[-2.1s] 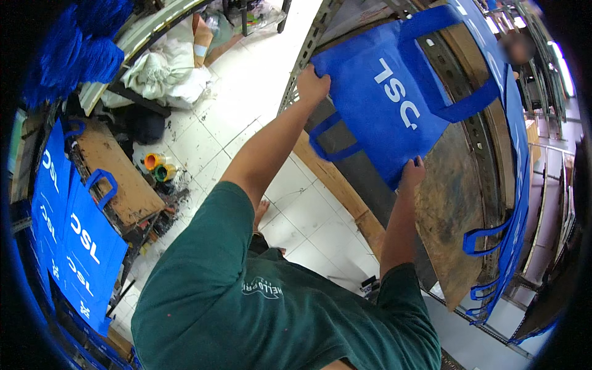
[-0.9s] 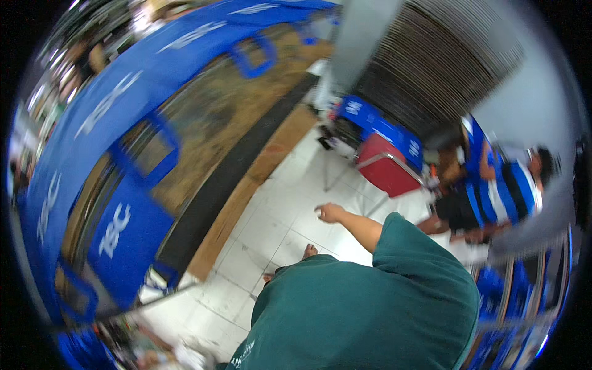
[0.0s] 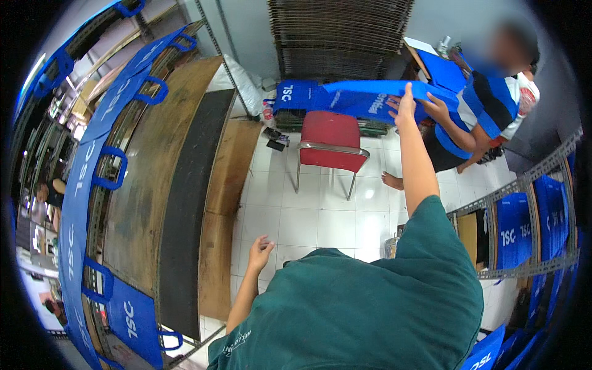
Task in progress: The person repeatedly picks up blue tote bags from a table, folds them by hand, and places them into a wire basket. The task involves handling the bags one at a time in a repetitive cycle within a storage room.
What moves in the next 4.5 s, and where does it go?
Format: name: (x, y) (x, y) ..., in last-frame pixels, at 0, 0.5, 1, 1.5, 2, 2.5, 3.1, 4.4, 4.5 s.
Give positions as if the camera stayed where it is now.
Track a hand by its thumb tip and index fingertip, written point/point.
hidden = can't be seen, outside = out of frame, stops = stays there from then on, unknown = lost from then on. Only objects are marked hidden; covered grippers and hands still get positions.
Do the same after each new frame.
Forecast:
blue tote bag with white logo: (379, 102) (331, 131) (232, 158) (178, 214) (238, 242) (216, 224) (140, 269) (132, 252) (132, 252)
left hand: (273, 244)/(267, 237) (290, 133)/(290, 133) (205, 110)/(200, 99) (101, 198)/(90, 179) (167, 211)/(151, 187) (167, 258)/(156, 250) (125, 300)/(124, 302) (163, 304)/(152, 302) (166, 304)/(154, 302)
right hand: (409, 83)/(397, 92) (322, 113)/(304, 115) (340, 118)/(319, 112) (285, 174)/(268, 188) (265, 235)/(261, 236) (267, 187)/(257, 177) (147, 208)/(143, 203) (152, 226)/(149, 217) (157, 230)/(154, 221)

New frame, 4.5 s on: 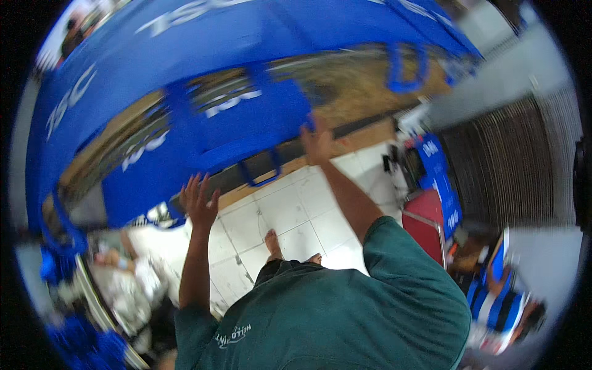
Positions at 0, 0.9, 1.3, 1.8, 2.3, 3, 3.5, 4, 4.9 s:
blue tote bag with white logo: hidden (512, 292) (512, 292) (512, 292) (489, 256) (510, 269) (502, 249) (512, 283) (448, 217)
left hand: (217, 192)/(209, 178) (307, 203)/(308, 194) (344, 246)/(342, 237) (467, 251)/(453, 248) (481, 236)/(473, 244) (539, 211)/(533, 208) (524, 170)/(520, 169) (558, 203)/(558, 197) (413, 133)/(419, 115)
right hand: (307, 128)/(313, 118) (346, 314)/(348, 311) (397, 304)/(400, 302) (411, 299)/(407, 296) (409, 323)/(404, 319) (494, 302)/(483, 300) (481, 326)/(467, 327) (472, 284)/(466, 274) (462, 244)/(466, 225)

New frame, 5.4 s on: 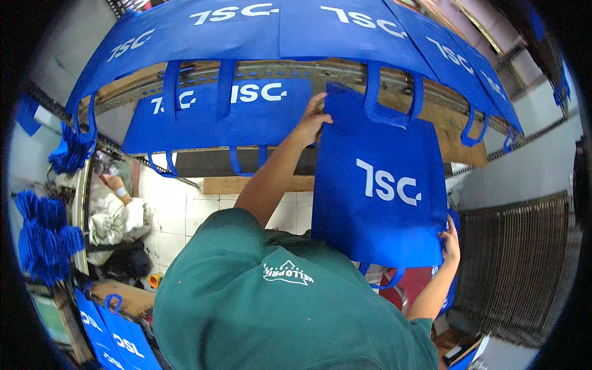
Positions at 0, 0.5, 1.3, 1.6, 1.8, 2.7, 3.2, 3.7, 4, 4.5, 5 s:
blue tote bag with white logo: (381, 180) (347, 114) (352, 107) stops
left hand: (333, 118)/(331, 95) (253, 119)/(231, 125) (278, 265)/(266, 267) (282, 252)/(268, 251) (282, 257)/(268, 255) (288, 209)/(287, 203) (315, 216)/(316, 209) (291, 252)/(290, 241) (282, 290)/(275, 279) (279, 289)/(271, 280) (290, 290)/(284, 278)
right hand: (440, 235)/(446, 213) (394, 129)/(393, 116) (389, 123)/(389, 112) (390, 125)/(393, 113) (395, 124)/(403, 113) (412, 302)/(411, 301) (375, 346)/(373, 349) (395, 312)/(408, 308) (396, 316)/(407, 308) (397, 319)/(407, 309) (396, 321)/(406, 312)

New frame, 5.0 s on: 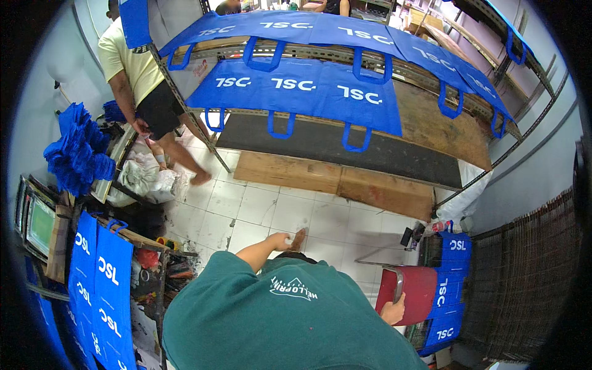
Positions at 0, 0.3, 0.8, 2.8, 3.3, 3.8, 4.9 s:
left hand: (290, 248)/(288, 239) (262, 254)/(258, 246) (289, 250)/(287, 241) unknown

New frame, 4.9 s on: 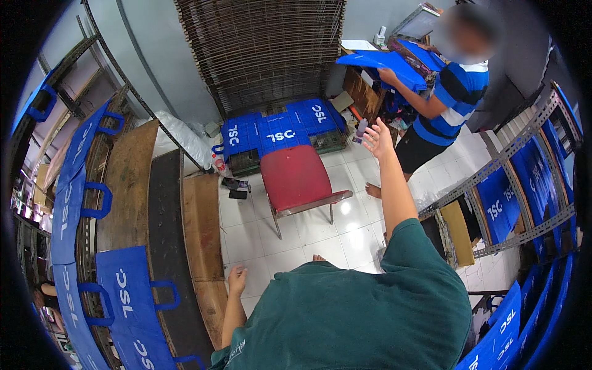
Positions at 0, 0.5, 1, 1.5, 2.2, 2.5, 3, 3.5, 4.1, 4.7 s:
blue tote bag with white logo: (384, 68) (368, 137) (372, 152) (241, 147) (213, 154) (206, 135) (235, 153) (243, 202) (144, 200) (125, 224)
left hand: (246, 271)/(241, 266) (252, 323)/(249, 324) (257, 271)/(255, 269) (240, 109)/(243, 113) (160, 46)/(167, 29) (70, 86)/(79, 67) (235, 249)/(223, 236) (219, 245)/(205, 232) (164, 246)/(148, 250) (141, 261)/(131, 265)
right hand: (379, 119)/(372, 126) (408, 111)/(406, 119) (393, 103)/(389, 104) (250, 113)/(239, 122) (313, 151)/(298, 160) (323, 151)/(288, 161) (320, 158)/(300, 140) (303, 140)/(275, 128) (191, 141)/(175, 133) (141, 182)/(133, 177)

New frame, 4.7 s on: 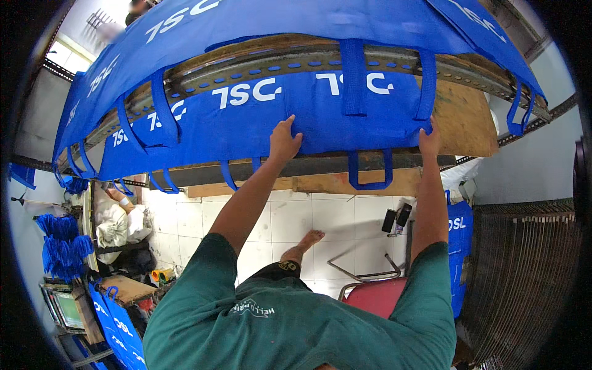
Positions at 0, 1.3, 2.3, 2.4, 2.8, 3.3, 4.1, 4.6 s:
blue tote bag with white logo: hidden hidden outside outside outside outside (418, 369) outside
left hand: (298, 134)/(290, 114) (297, 243)/(300, 229) (287, 274)/(292, 260) (280, 261)/(284, 248) (287, 259)/(291, 248) (290, 276)/(296, 264) outside unknown
right hand: (422, 130)/(430, 115) (382, 306)/(390, 301) outside/(367, 368) outside outside outside outside outside/(423, 350)

